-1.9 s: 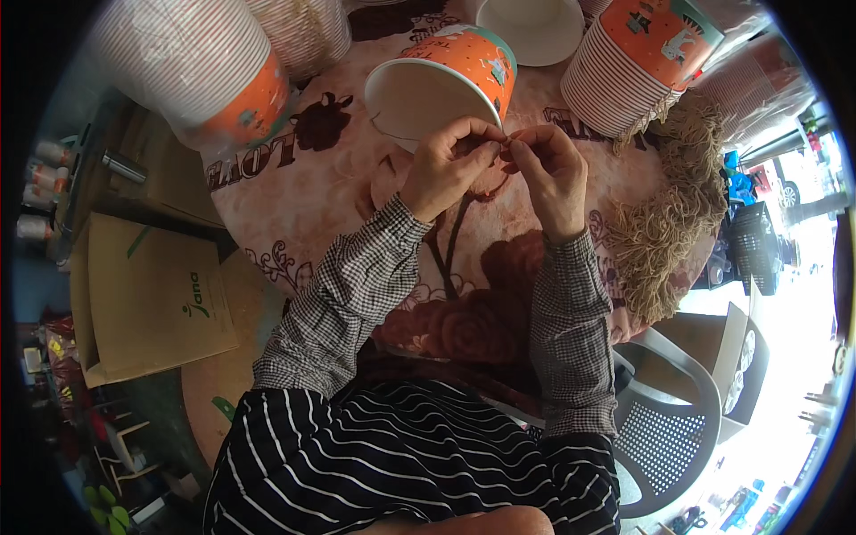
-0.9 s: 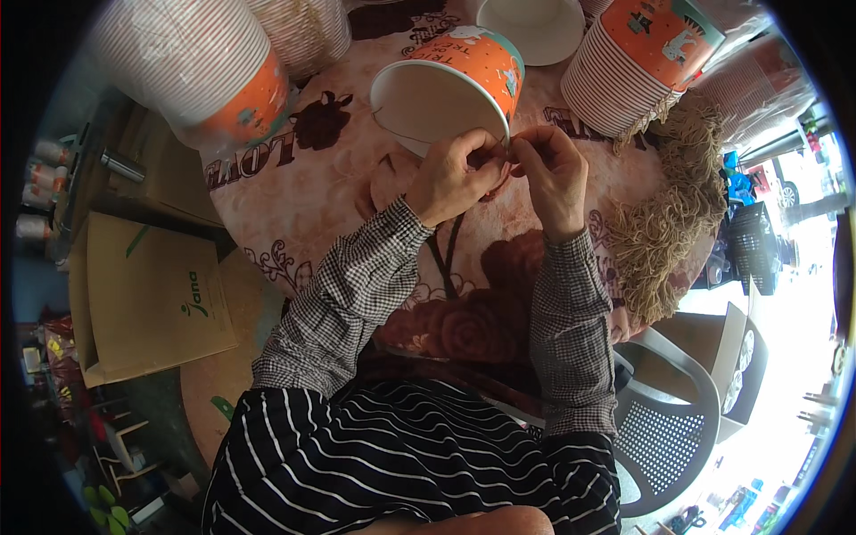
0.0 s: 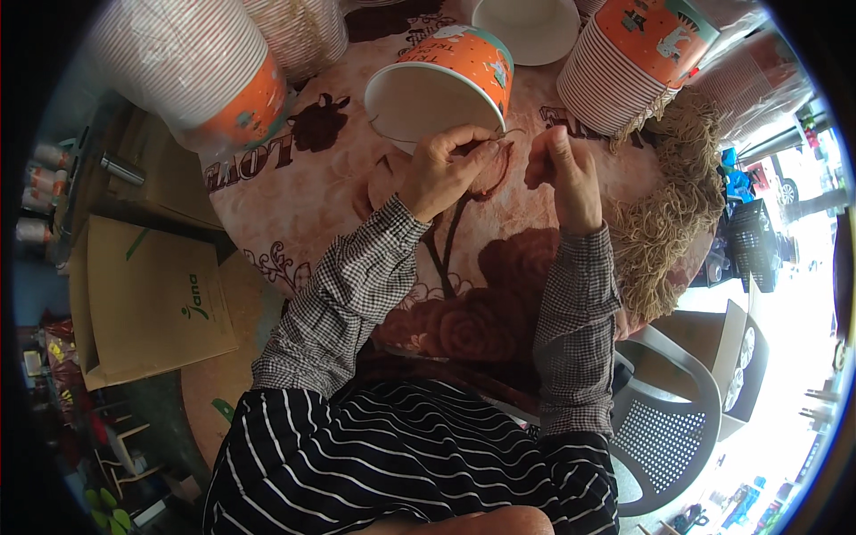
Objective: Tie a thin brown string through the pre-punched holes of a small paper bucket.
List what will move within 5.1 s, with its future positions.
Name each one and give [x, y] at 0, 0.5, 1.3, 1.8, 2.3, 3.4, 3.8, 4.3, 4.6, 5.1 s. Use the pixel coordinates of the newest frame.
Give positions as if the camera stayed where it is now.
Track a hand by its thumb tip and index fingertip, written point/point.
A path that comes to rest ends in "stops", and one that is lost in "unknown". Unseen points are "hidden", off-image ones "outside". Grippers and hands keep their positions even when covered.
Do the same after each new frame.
orange Halloween paper bucket: [441, 86] [445, 88] [451, 89] [446, 86] [449, 89] [448, 89] [453, 93] [504, 77] [469, 76] [466, 77]
thin brown string: [500, 136] [507, 145] [509, 148] [499, 157] [510, 164] [513, 152] [502, 168] [475, 145] [481, 132] [486, 139]
left hand: [496, 147]/[498, 140] [503, 156]/[507, 146] [487, 151]/[497, 143] [484, 151]/[481, 142] [499, 187]/[496, 186] [499, 155]/[497, 152] [494, 185]/[494, 166] [464, 142]/[469, 130] [472, 143]/[457, 135] [474, 139]/[473, 131]
right hand: [559, 125]/[538, 155] [521, 139]/[517, 153] [528, 141]/[526, 156] [510, 160]/[507, 188] [506, 187]/[489, 170] [520, 166]/[508, 157] [499, 191]/[486, 187] [478, 175]/[470, 163] [503, 144]/[494, 139] [481, 158]/[474, 154]

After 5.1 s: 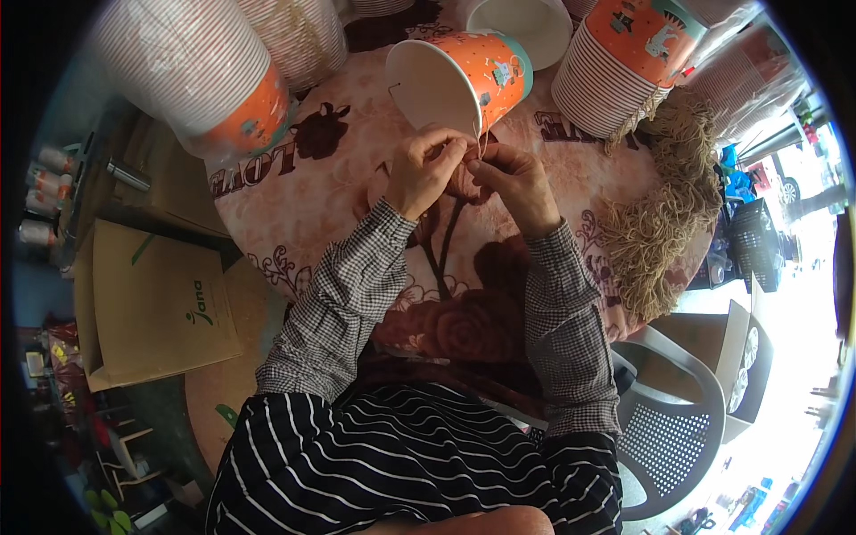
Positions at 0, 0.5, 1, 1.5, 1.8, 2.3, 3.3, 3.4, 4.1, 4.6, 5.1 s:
thin brown string: [480, 144] [472, 147] [479, 148] [487, 152] [491, 152] [483, 143] [481, 148] [480, 146] [455, 129] [438, 129] [435, 131]
left hand: [468, 144]/[467, 137] [467, 139]/[472, 142] [476, 155]/[479, 155] [479, 159]/[479, 159] [483, 155]/[481, 152] [473, 146]/[476, 144] [474, 150]/[474, 147] [471, 147]/[470, 145] [452, 129]/[462, 130] [447, 128]/[456, 128] [435, 132]/[441, 131]
right hand: [475, 163]/[469, 159] [461, 178]/[458, 179] [469, 170]/[465, 172] [458, 187]/[454, 185] [459, 194]/[453, 184] [481, 171]/[479, 155] [451, 186]/[454, 179] [452, 184]/[453, 178] [448, 182]/[442, 159] [451, 154]/[450, 141] [449, 145]/[448, 149]

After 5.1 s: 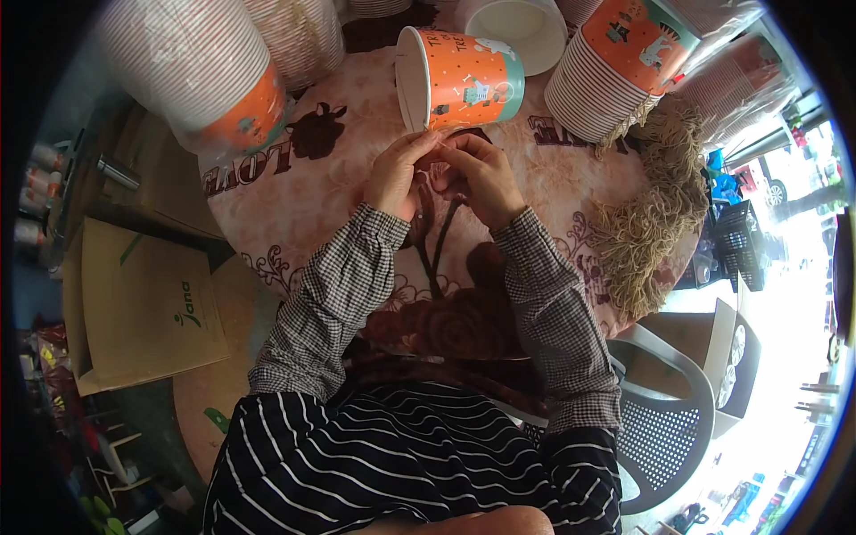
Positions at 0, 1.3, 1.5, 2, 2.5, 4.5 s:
orange Halloween paper bucket: [459, 79] [462, 80] [461, 80] [464, 82] [464, 80] [492, 80]
thin brown string: [433, 132] [443, 136] [444, 138] [443, 141] [443, 137] [525, 144]
left hand: [433, 133]/[438, 133] [440, 141]/[448, 141] [441, 143]/[449, 143] [437, 142]/[443, 142] [437, 135]/[444, 137] [416, 115]/[425, 107]
right hand: [447, 146]/[445, 151] [440, 165]/[436, 163] [443, 159]/[441, 163] [439, 169]/[437, 165] [443, 168]/[445, 166] [538, 127]/[540, 139]

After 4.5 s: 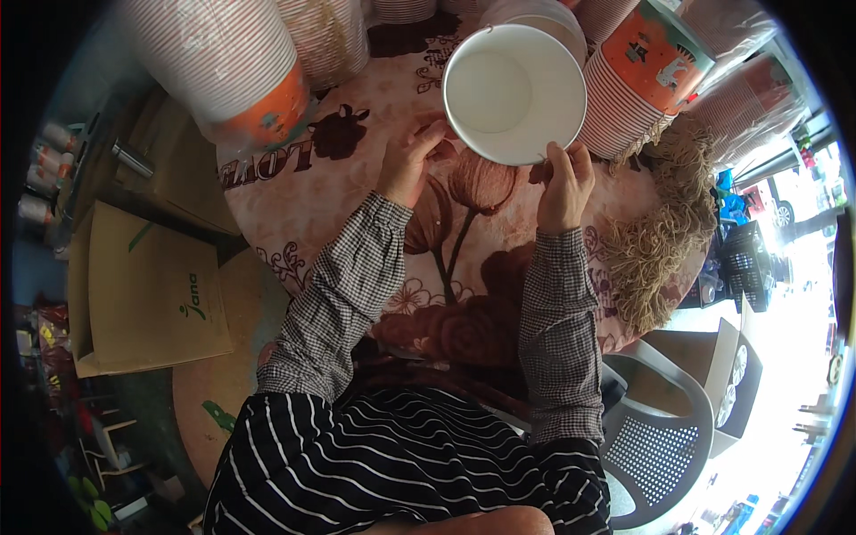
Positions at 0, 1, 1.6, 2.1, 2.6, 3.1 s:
orange Halloween paper bucket: [515, 94] [467, 106] [476, 90] [480, 78] [549, 73] [755, 141]
thin brown string: [543, 158] hidden [435, 150] [428, 151] [454, 70] [695, 116]
left hand: [439, 123]/[448, 116] [443, 123]/[434, 118] [433, 123]/[425, 115] [407, 107]/[417, 102] [470, 140]/[484, 133] [488, 165]/[498, 160]
right hand: [557, 142]/[558, 153] [500, 153]/[511, 160] [495, 152]/[500, 158] [531, 139]/[536, 133] [553, 143]/[554, 146] [740, 194]/[741, 197]

